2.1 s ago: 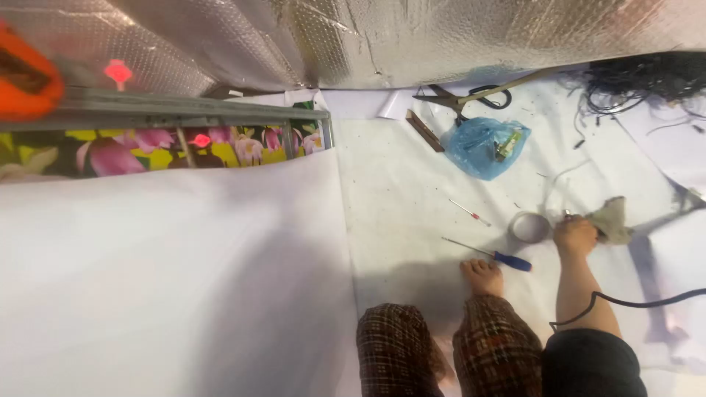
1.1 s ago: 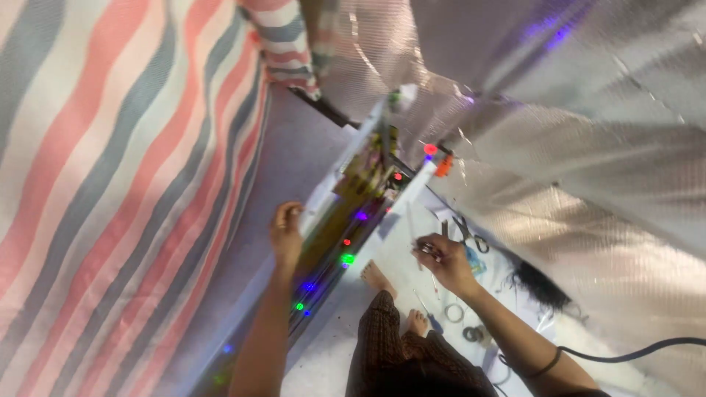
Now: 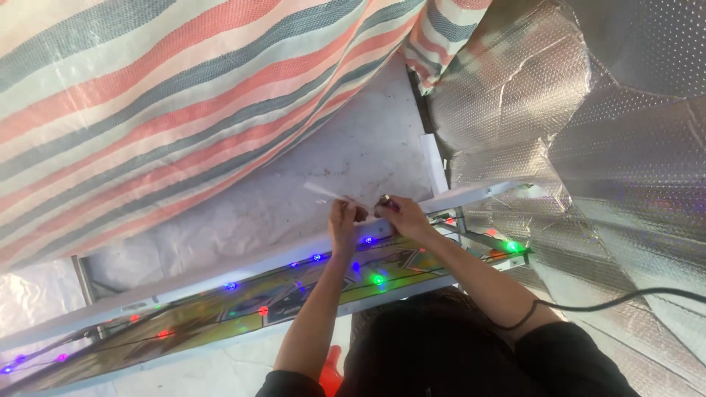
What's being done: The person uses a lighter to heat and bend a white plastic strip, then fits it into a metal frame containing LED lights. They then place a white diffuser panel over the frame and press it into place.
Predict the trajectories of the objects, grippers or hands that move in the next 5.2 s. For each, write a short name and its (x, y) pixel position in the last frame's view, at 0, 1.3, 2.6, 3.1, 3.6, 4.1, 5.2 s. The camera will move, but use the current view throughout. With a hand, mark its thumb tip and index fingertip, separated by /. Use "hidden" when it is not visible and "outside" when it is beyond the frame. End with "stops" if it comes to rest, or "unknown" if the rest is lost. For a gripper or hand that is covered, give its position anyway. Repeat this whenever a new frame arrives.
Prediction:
translucent white plastic stick: (334, 195) (330, 212) (337, 208) stops
lighter: (389, 204) (391, 186) (394, 190) (394, 191) (393, 191) (393, 191) (393, 177)
right hand: (379, 209)/(380, 214) (385, 180)/(393, 193) (393, 180)/(388, 171) (392, 182)/(386, 173) (392, 183)/(384, 174) (391, 183)/(385, 172) (384, 189)/(382, 166)

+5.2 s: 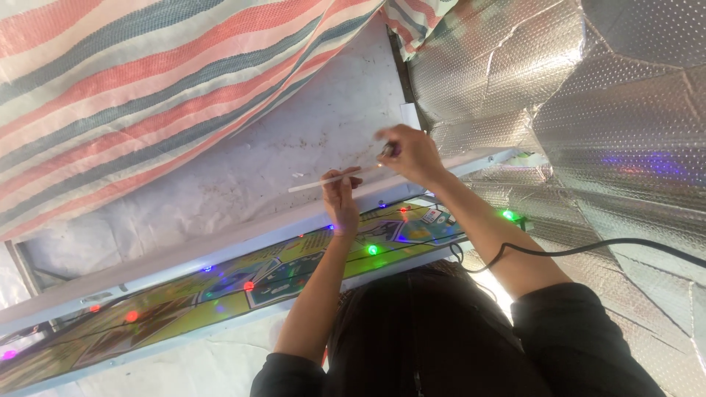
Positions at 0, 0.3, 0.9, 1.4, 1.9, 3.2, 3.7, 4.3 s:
translucent white plastic stick: (331, 180) (336, 179) (426, 113) (446, 121) (457, 127) (457, 156) (435, 167) (429, 167)
lighter: (389, 150) (361, 171) (427, 129) (450, 133) (456, 136) (445, 173) (426, 186) (418, 183)
left hand: (344, 175)/(344, 174) (349, 175)/(347, 174) (388, 191)/(383, 184) (390, 195)/(389, 192) (390, 193)/(389, 195) (394, 196)/(392, 194) (395, 196)/(391, 195) (400, 197)/(390, 196)
right hand: (378, 162)/(378, 137) (368, 174)/(359, 167) (401, 136)/(408, 136) (426, 134)/(428, 131) (430, 133)/(435, 140) (423, 171)/(431, 169) (416, 184)/(419, 178) (414, 186)/(424, 180)

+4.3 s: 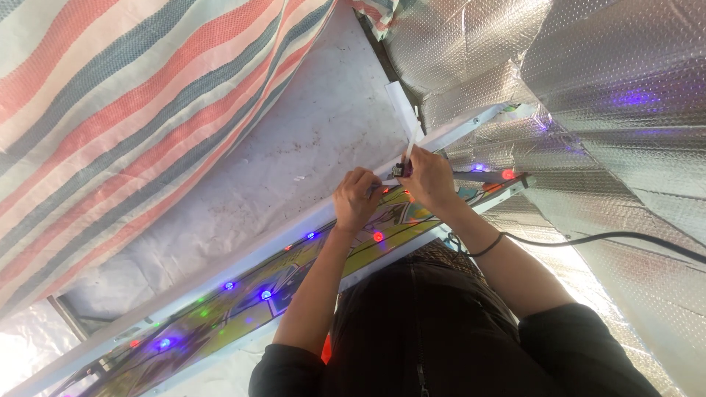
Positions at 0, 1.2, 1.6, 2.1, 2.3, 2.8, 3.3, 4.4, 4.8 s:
translucent white plastic stick: (409, 151) (463, 138) (476, 140) (502, 149) (505, 151) (512, 162) (504, 179) (254, 279) outside
lighter: (403, 169) (461, 146) (471, 145) (480, 154) (482, 155) (490, 166) (501, 182) (260, 281) (240, 302)
left hand: (387, 186)/(376, 187) (391, 176)/(367, 174) (388, 176)/(370, 169) (387, 166)/(376, 163) (389, 170)/(379, 163) (397, 169)/(387, 155) (382, 157)/(373, 146) (200, 342)/(201, 333) outside/(197, 391)
right hand: (400, 173)/(407, 165) (434, 147)/(447, 145) (441, 146)/(455, 145) (449, 150)/(462, 152) (450, 151)/(462, 153) (461, 162)/(473, 163) (473, 173)/(483, 174) (236, 294)/(245, 284) (154, 377)/(168, 374)

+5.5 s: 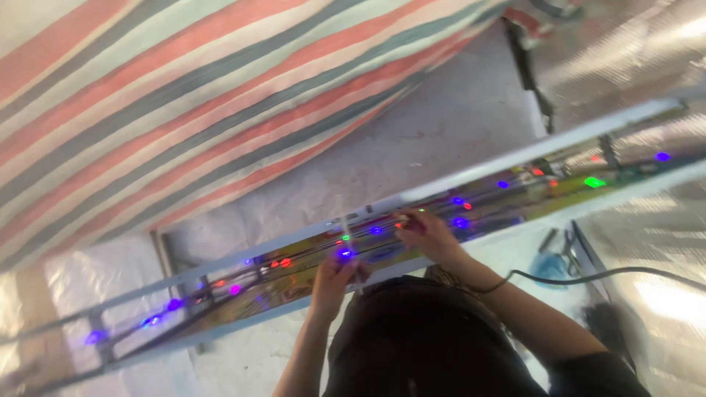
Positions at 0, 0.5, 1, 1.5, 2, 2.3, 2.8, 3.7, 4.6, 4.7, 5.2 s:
translucent white plastic stick: (353, 254) (384, 245) (395, 252) (400, 252) (398, 254) (398, 255) (397, 254) (396, 256) (401, 266) (413, 264) (403, 213)
lighter: (405, 222) (424, 219) (426, 225) (429, 231) (428, 231) (427, 232) (425, 231) (424, 231) (411, 255) (419, 239) (401, 207)
left hand: (355, 263)/(359, 252) (372, 267)/(381, 251) (381, 278)/(387, 264) (386, 278)/(393, 265) (383, 276)/(392, 266) (384, 275)/(393, 269) (382, 271)/(393, 265) (383, 271)/(397, 268) (393, 262)/(402, 257) (372, 251)/(379, 246) (355, 233)/(351, 226)
right hand: (397, 236)/(397, 214) (430, 202)/(415, 223) (428, 212)/(414, 224) (433, 215)/(416, 227) (430, 216)/(416, 226) (429, 217)/(414, 228) (427, 215)/(413, 227) (424, 215)/(412, 227) (400, 236)/(398, 235) (402, 228)/(402, 221) (372, 216)/(376, 209)

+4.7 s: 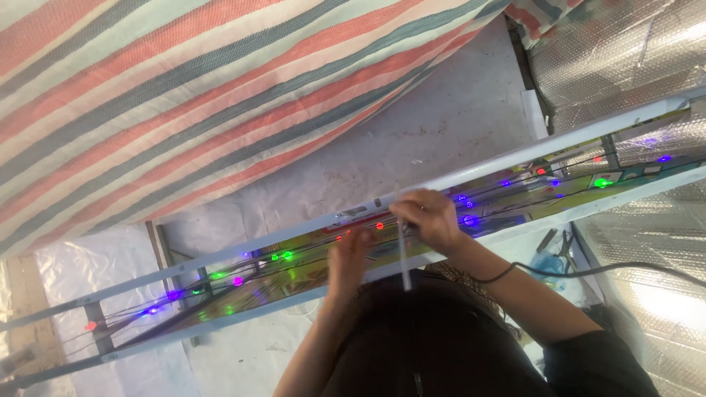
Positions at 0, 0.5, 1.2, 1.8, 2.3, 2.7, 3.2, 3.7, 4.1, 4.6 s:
translucent white plastic stick: (403, 251) (396, 201) (353, 197) (338, 211) (345, 224) (361, 213) (414, 190) (450, 187) (475, 180) (477, 181)
lighter: (409, 226) (393, 194) (350, 211) (342, 214) (350, 223) (362, 214) (396, 193) (431, 189) (455, 183) (461, 184)
left hand: (363, 238)/(370, 232) (348, 220)/(344, 213) (343, 220)/(336, 225) (341, 221)/(334, 227) (341, 219)/(335, 225) (342, 221)/(336, 222) (343, 220)/(338, 215) (345, 220)/(343, 212) (347, 214)/(343, 208) (340, 217)/(342, 207)
right hand: (392, 215)/(393, 208) (364, 203)/(368, 195) (340, 213)/(340, 208) (346, 217)/(340, 203) (341, 211)/(343, 208) (354, 203)/(357, 207) (381, 188)/(384, 186) (408, 182)/(414, 178) (429, 172)/(437, 170) (435, 173)/(444, 165)

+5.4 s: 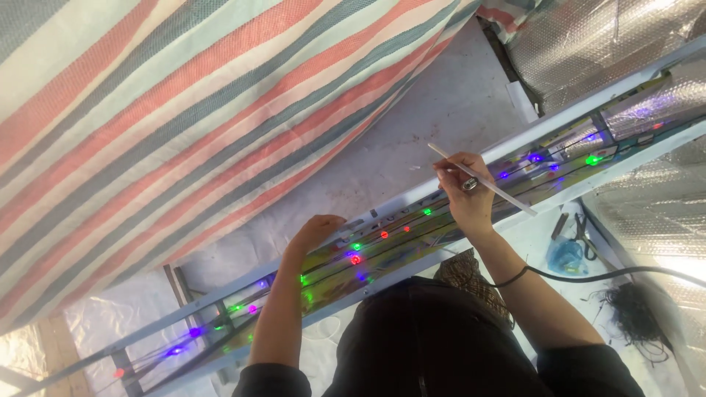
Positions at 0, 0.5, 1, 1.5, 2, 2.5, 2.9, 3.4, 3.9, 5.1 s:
translucent white plastic stick: (481, 179) (502, 177) (529, 187) (484, 203) (427, 197) (434, 200) (452, 199) (442, 190) (461, 187) (470, 190)
lighter: (468, 183) (488, 179) (516, 190) (470, 202) (466, 203) (463, 204) (460, 205) (485, 151) (483, 153) (489, 158)
left hand: (341, 214)/(345, 217) (346, 218)/(347, 218) (346, 215)/(345, 216) (321, 208)/(323, 203) (437, 232)/(421, 206) (446, 226)/(435, 205) (448, 220)/(446, 198) (437, 221)/(437, 202) (449, 223)/(450, 207) (458, 221)/(462, 205)
right hand: (439, 170)/(449, 160) (462, 163)/(472, 155) (489, 171)/(501, 165) (457, 182)/(455, 177) (430, 192)/(422, 191) (453, 206)/(436, 192) (465, 211)/(456, 193) (484, 164)/(479, 151) (484, 137)/(478, 160) (487, 144)/(467, 161)

